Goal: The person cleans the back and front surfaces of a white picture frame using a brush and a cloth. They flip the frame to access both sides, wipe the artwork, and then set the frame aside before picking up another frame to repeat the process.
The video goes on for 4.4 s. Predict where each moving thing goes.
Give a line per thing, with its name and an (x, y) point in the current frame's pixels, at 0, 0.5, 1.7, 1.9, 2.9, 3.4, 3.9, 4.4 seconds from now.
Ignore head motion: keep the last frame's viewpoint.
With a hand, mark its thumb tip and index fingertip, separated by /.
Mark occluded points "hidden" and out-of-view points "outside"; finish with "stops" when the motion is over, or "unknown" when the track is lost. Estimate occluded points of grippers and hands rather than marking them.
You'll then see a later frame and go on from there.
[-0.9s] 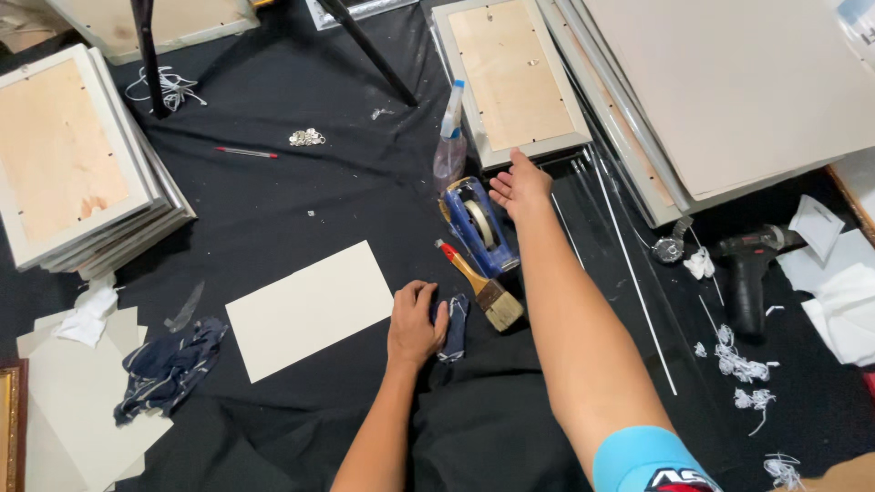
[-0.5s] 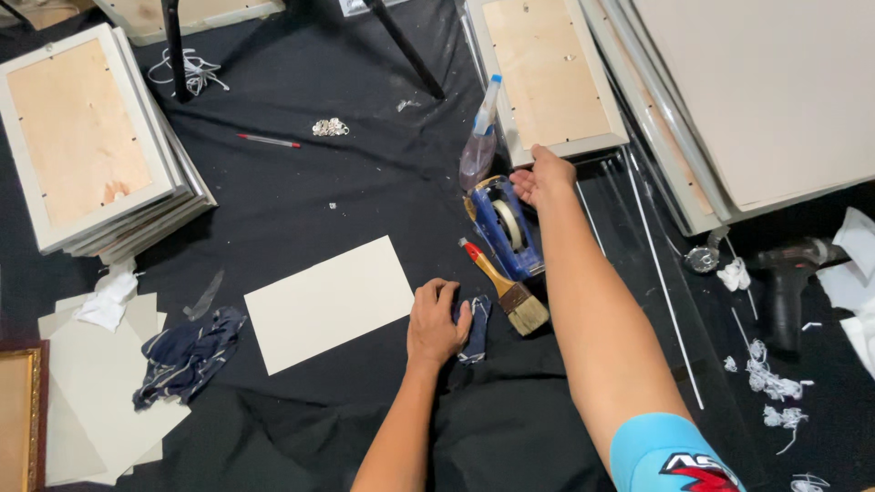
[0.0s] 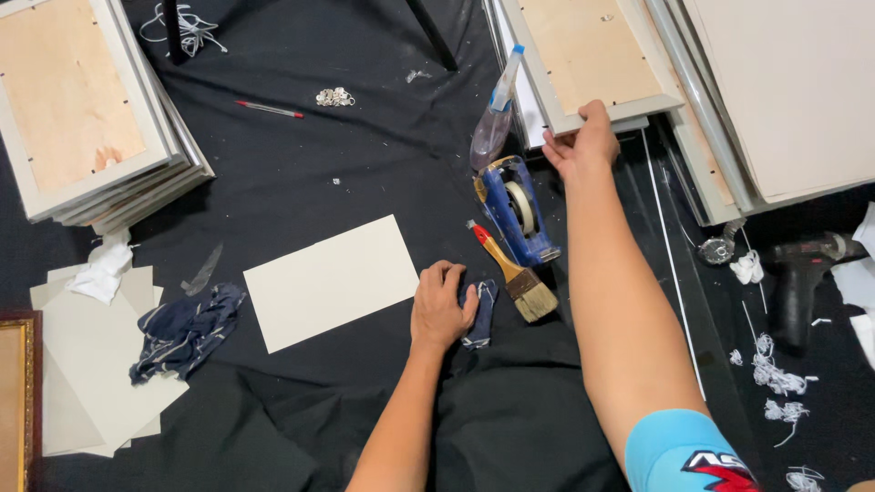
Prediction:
white picture frame with wooden backing: (588, 48) (610, 35) (500, 68) (264, 184) (314, 264) stops
paintbrush with red-tipped handle: (515, 275) (515, 275) (515, 275) (515, 275) (515, 275) (515, 275) (499, 268) (483, 294)
left hand: (472, 285)/(463, 269) (473, 285)/(462, 268) (329, 263)/(298, 242) (96, 289)/(138, 257) (236, 332)/(227, 359) (254, 333)/(243, 359) (247, 326)/(236, 344) (252, 330)/(231, 334)
right hand: (580, 109)/(574, 127) (598, 90)/(595, 89) (519, 142)/(524, 105) (431, 238)/(416, 196) (422, 262)/(429, 250) (417, 258)/(432, 236) (493, 246)/(493, 234) (478, 277)/(495, 258)

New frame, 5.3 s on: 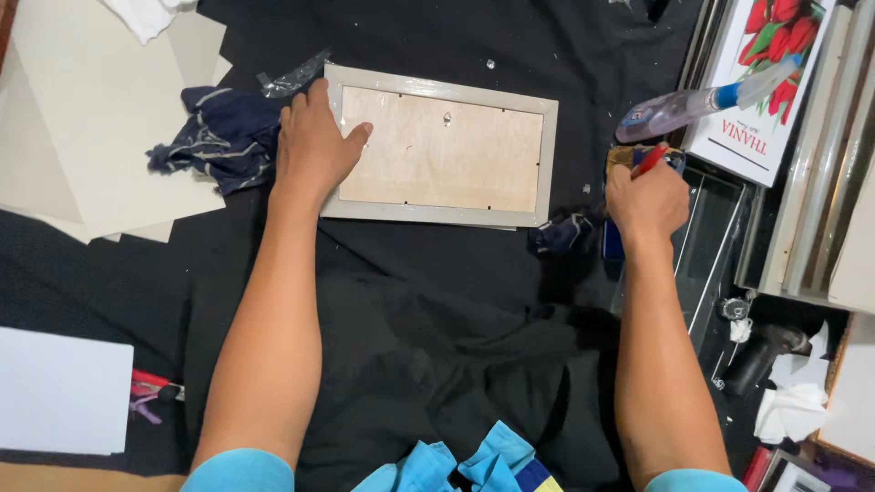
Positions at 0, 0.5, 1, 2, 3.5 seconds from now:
paintbrush with red-tipped handle: (637, 184) (587, 235) (639, 261) (578, 225) (513, 207)
small navy cloth: (563, 235) (545, 208) (561, 245) stops
left hand: (365, 125)/(321, 82) (409, 156)/(382, 111) (371, 136)/(334, 97) (399, 186)/(369, 108) (372, 181)/(313, 129)
right hand: (629, 178)/(630, 194) (585, 195)/(569, 195) (593, 239)/(599, 251) (505, 207)/(499, 213) (415, 208)/(419, 212)

